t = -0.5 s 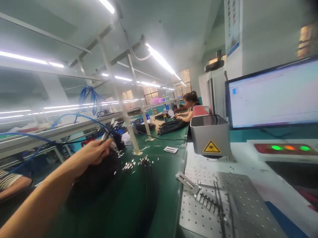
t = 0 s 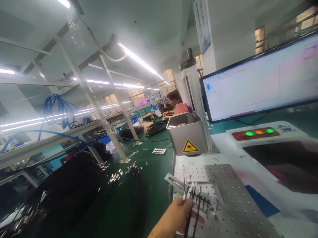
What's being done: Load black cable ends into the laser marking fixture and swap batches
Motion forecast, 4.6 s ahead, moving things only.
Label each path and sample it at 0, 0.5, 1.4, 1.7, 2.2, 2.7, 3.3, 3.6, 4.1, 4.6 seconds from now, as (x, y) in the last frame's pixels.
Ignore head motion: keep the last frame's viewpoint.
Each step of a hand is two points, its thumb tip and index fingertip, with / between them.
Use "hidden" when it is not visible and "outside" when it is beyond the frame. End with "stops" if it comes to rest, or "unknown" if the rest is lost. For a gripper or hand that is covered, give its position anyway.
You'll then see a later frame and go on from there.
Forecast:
bunch of black cables with metal plugs: (139, 186) (196, 205) (199, 214) (200, 215) (196, 212) (200, 210) (200, 216) (196, 218) (198, 214) (198, 215)

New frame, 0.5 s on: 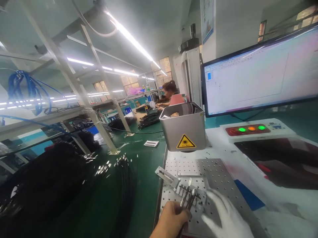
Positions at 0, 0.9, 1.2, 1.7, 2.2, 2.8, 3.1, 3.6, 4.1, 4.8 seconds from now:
bunch of black cables with metal plugs: (185, 203) (188, 211) (189, 211) (185, 208) (189, 207) (189, 212) (185, 214) (186, 211) (187, 212) (185, 215)
left hand: (191, 212)/(186, 220) (194, 219)/(190, 225) (195, 218)/(190, 226) (185, 210)/(183, 214) (188, 214)/(184, 217) (192, 217)/(189, 217) (184, 206)/(181, 210) (183, 210)/(180, 211) (182, 214)/(179, 214) (182, 207)/(179, 212)

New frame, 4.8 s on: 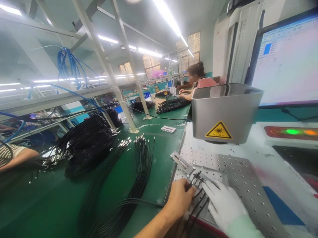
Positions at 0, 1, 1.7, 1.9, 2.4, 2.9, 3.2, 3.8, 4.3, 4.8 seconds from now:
left hand: (193, 189)/(189, 192) (188, 194)/(185, 195) (189, 197)/(186, 198) (189, 193)/(185, 195) (187, 186)/(185, 191) (186, 187)/(186, 193) (188, 189)/(187, 194) (183, 192)/(179, 190) (184, 180)/(190, 185) (185, 183)/(190, 184)
right hand: (214, 199)/(202, 184) (216, 199)/(203, 184) (214, 197)/(201, 183) (214, 196)/(200, 182) (214, 193)/(200, 181) (211, 192)/(198, 181) (211, 190)/(196, 179) (209, 187)/(196, 179) (212, 189)/(196, 180) (212, 190)/(197, 179)

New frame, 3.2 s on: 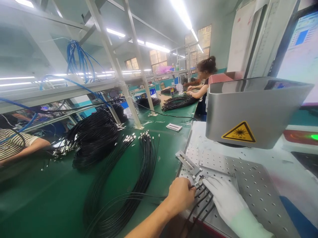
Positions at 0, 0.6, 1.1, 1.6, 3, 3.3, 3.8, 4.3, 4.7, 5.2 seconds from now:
left hand: (193, 190)/(192, 195) (188, 193)/(185, 191) (190, 181)/(196, 186) (191, 183)/(196, 185) (191, 188)/(194, 187) (192, 187)/(196, 186) (193, 185)/(193, 184) (193, 187)/(196, 186) (195, 183)/(193, 180) (195, 188)/(196, 186)
right hand: (219, 193)/(202, 181) (216, 190)/(202, 181) (219, 192)/(202, 181) (220, 194)/(203, 181) (218, 191)/(200, 178) (218, 192)/(201, 179) (216, 190)/(199, 178) (214, 189)/(200, 179) (214, 187)/(197, 178) (203, 167)/(204, 168)

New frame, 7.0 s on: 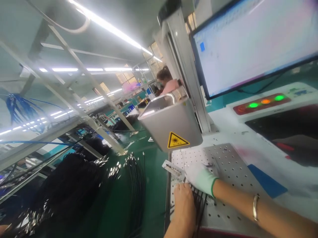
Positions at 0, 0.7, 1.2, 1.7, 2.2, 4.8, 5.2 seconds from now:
left hand: (184, 197)/(187, 190) (191, 193)/(193, 190) (185, 195)/(190, 190) unknown

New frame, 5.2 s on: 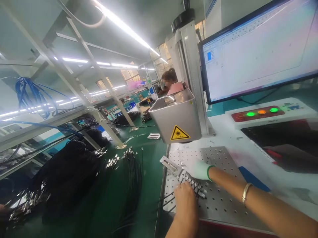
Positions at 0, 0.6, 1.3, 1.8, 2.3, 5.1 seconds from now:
bunch of black cables with metal plugs: (188, 192) (186, 193) (185, 191) (186, 192) (185, 188) (181, 191)
left hand: (186, 195)/(187, 189) (188, 192)/(189, 192) (183, 194)/(187, 190) (189, 195)/(190, 191) (187, 192)/(188, 189) (196, 193)/(195, 192)

